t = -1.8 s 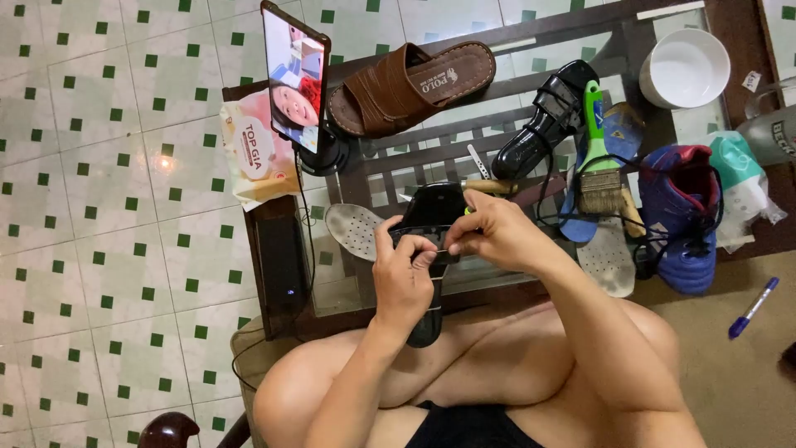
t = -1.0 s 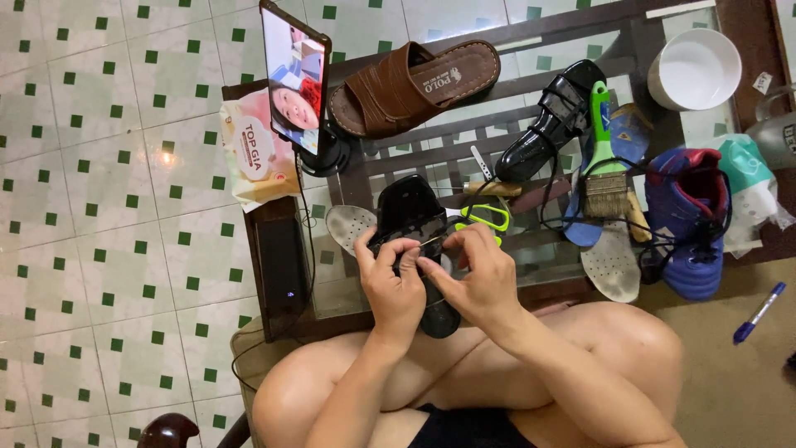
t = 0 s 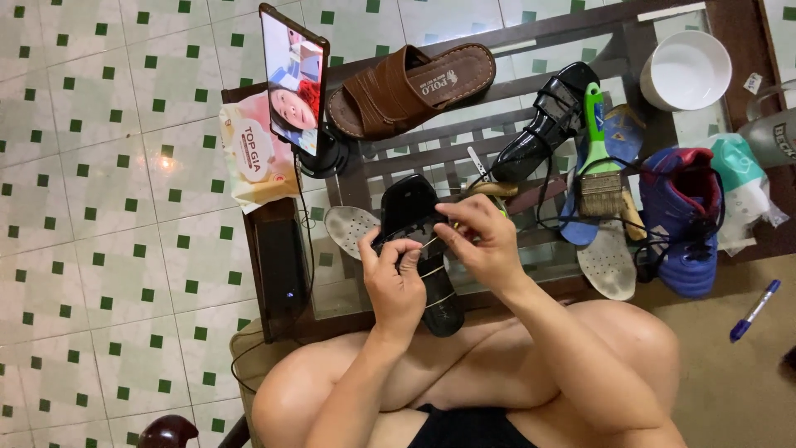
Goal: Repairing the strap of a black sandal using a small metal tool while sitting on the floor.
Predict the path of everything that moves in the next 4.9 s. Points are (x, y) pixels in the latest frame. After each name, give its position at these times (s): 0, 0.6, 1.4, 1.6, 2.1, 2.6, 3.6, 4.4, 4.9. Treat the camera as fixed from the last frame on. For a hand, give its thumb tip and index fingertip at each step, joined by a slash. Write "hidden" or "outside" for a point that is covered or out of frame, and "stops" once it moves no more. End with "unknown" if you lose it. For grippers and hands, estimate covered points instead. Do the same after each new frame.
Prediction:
black sandal: (424, 251) (423, 253) (414, 248) (414, 247) (419, 247) (429, 255) (419, 248) (407, 248) (407, 249)
black shoelace: (542, 221) (541, 221) (532, 225) (532, 224) (533, 225) (536, 227) (535, 225) (528, 227) (527, 229)
left hand: (414, 243)/(419, 251) (410, 244)/(415, 251) (402, 241)/(407, 246) (402, 240)/(407, 246) (413, 244)/(417, 249) (421, 246)/(424, 252) (416, 243)/(416, 245) (421, 242)/(396, 258) (424, 243)/(395, 257)
right hand: (436, 225)/(439, 206) (441, 227)/(442, 231) (444, 242)/(444, 246) (439, 248)/(441, 249) (434, 239)/(436, 239) (444, 235)/(428, 239) (443, 245)/(447, 247) (448, 247)/(443, 239) (441, 255)/(436, 250)

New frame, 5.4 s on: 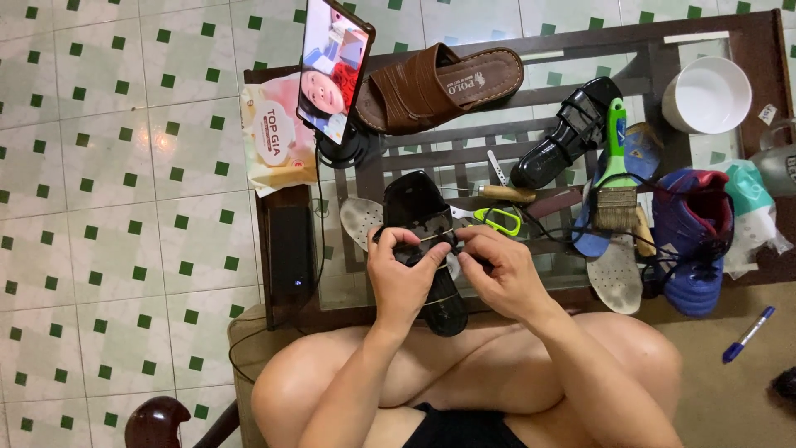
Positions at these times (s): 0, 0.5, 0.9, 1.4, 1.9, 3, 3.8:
black sandal: (425, 244) (426, 244) (425, 248) (446, 258) (436, 249) (445, 263) (454, 269)
black shoelace: (547, 231) (546, 234) (543, 234) (568, 229) (565, 229) (594, 224) (592, 230)
left hand: (450, 245)/(414, 249) (448, 244)/(415, 243) (446, 251)/(419, 245) (469, 264)/(446, 255) (459, 260)/(436, 249) (449, 254)/(445, 256) (455, 255)/(451, 259)
right hand: (463, 254)/(465, 267) (461, 259)/(468, 269) (467, 258)/(467, 265) (466, 229)/(467, 231) (490, 253)/(490, 253) (500, 233)/(495, 238) (479, 226)/(480, 230)

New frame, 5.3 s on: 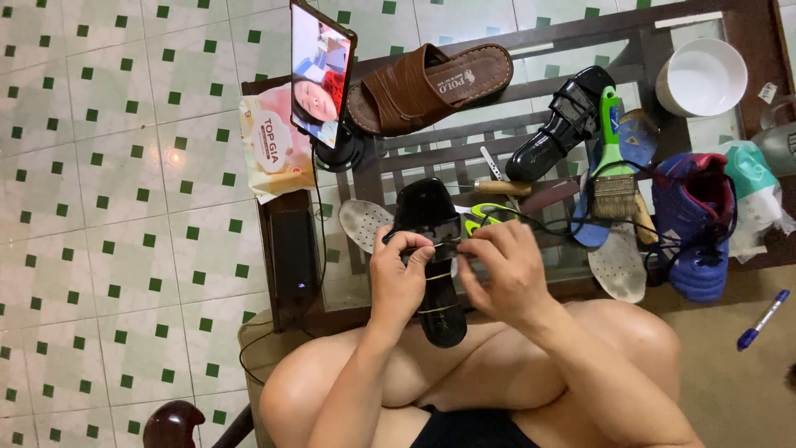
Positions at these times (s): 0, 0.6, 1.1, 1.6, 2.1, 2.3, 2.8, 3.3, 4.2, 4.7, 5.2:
black sandal: (435, 259) (434, 249) (432, 245) (429, 232) (430, 235) (430, 235) (431, 239) (427, 242) (415, 245) stops
black shoelace: (553, 230) (552, 227) (549, 229) (549, 231) (552, 229) (551, 229) (550, 230) (548, 227) (536, 231) stops
left hand: (432, 246)/(429, 249) (430, 246)/(429, 248) (439, 249)/(428, 247) (439, 253)/(437, 241) (439, 248)/(436, 235) (439, 247)/(434, 232) (438, 244)/(397, 208) (450, 243)/(413, 234) (439, 239)/(402, 230) (442, 243)/(408, 229) (448, 246)/(411, 230)
right hand: (457, 256)/(459, 250) (430, 260)/(444, 242) (442, 252)/(441, 242) (443, 247)/(445, 247) (448, 238)/(452, 238) (451, 236)/(457, 238) (456, 235)/(461, 241) (454, 241)/(456, 247) (450, 267)/(441, 261) (447, 264)/(447, 258) (448, 248)/(452, 237)

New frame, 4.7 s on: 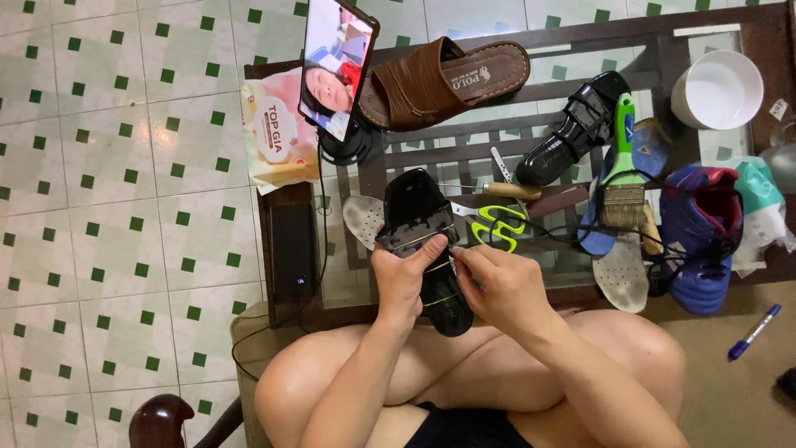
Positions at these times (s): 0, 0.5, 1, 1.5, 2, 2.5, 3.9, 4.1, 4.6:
black sandal: (425, 244) (428, 243) (435, 244) (431, 245) (417, 243) (415, 242) (435, 247) (439, 248) (442, 247)
metal tweezers: (500, 164) (500, 164) (500, 164) (500, 164) (496, 135) (493, 109) (488, 218) stops
left hand: (451, 242)/(415, 226) (457, 245)/(418, 227) (463, 247)/(430, 230) (462, 236)/(411, 228) (449, 238)/(399, 224) (445, 237)/(395, 221) (463, 248)/(396, 220) (467, 247)/(441, 229) (467, 255)/(449, 254)
right hand: (457, 264)/(457, 257) (459, 247)/(464, 236) (467, 245)/(469, 249) (459, 242)/(463, 244) (506, 166)/(512, 161) (489, 117)/(501, 130) (487, 208)/(463, 211) (487, 207)/(466, 210) (491, 208)/(471, 215)

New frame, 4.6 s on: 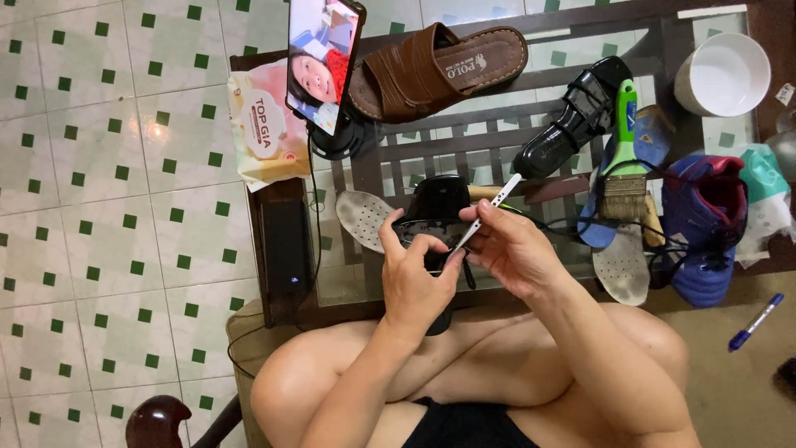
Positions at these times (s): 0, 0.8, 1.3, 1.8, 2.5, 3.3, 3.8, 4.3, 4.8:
black sandal: (435, 244) (432, 246) (431, 247) (435, 253) (431, 252) (437, 263) (434, 259) stops
metal tweezers: (486, 213) (521, 210) (464, 247) (465, 259) (461, 274) (592, 242) (525, 248) (513, 257) (508, 258)
left hand: (461, 252)/(443, 251) (447, 250)/(412, 276) (447, 257)/(411, 285) (448, 261)/(414, 283) (445, 242)/(409, 291) (433, 251)/(422, 281) stops
right hand: (486, 203)/(465, 210) (526, 201)/(501, 211) (487, 243)/(471, 246) (472, 253)/(458, 248) (466, 264)/(464, 262) (609, 241)/(542, 239) (522, 257)/(491, 242) (506, 267)/(476, 247) (512, 270)/(477, 249)

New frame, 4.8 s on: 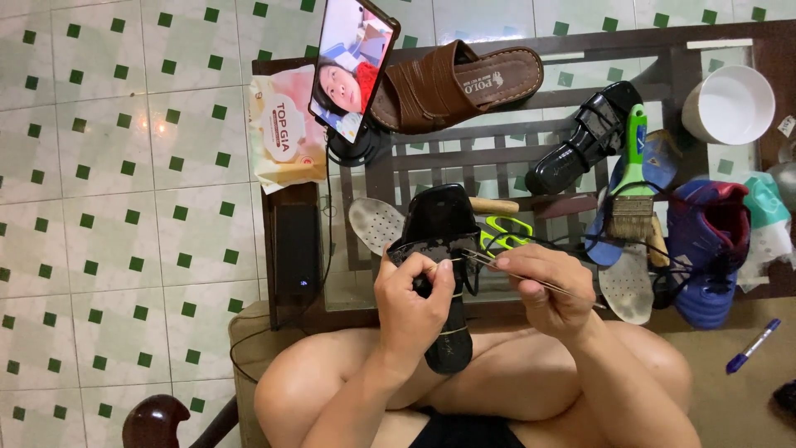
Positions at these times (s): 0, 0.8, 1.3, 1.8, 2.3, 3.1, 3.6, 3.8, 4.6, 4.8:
metal tweezers: (531, 276) (515, 302) (515, 274) (528, 268) (527, 274) (533, 259) (527, 259) (545, 259) (529, 256) (545, 259)
black shoelace: (551, 243) (551, 243) (551, 243) (551, 243) (551, 243) (562, 246) (497, 288) (495, 275) (494, 275) (500, 285)
left hand: (445, 262)/(436, 291) (452, 261)/(438, 279) (458, 261)/(439, 269) (471, 259)/(409, 228) (472, 258)/(444, 239) (466, 254)/(442, 243) (475, 260)/(452, 242) (467, 254)/(444, 241) (469, 258)/(442, 239) (478, 262)/(457, 247)
right hand: (531, 287)/(493, 264) (522, 281)/(493, 263) (516, 280)/(489, 262) (515, 268)/(491, 255) (515, 270)/(488, 260) (526, 257)/(498, 249) (527, 265)/(501, 246) (540, 254)/(510, 242) (524, 249)/(498, 245) (538, 255)/(509, 239)

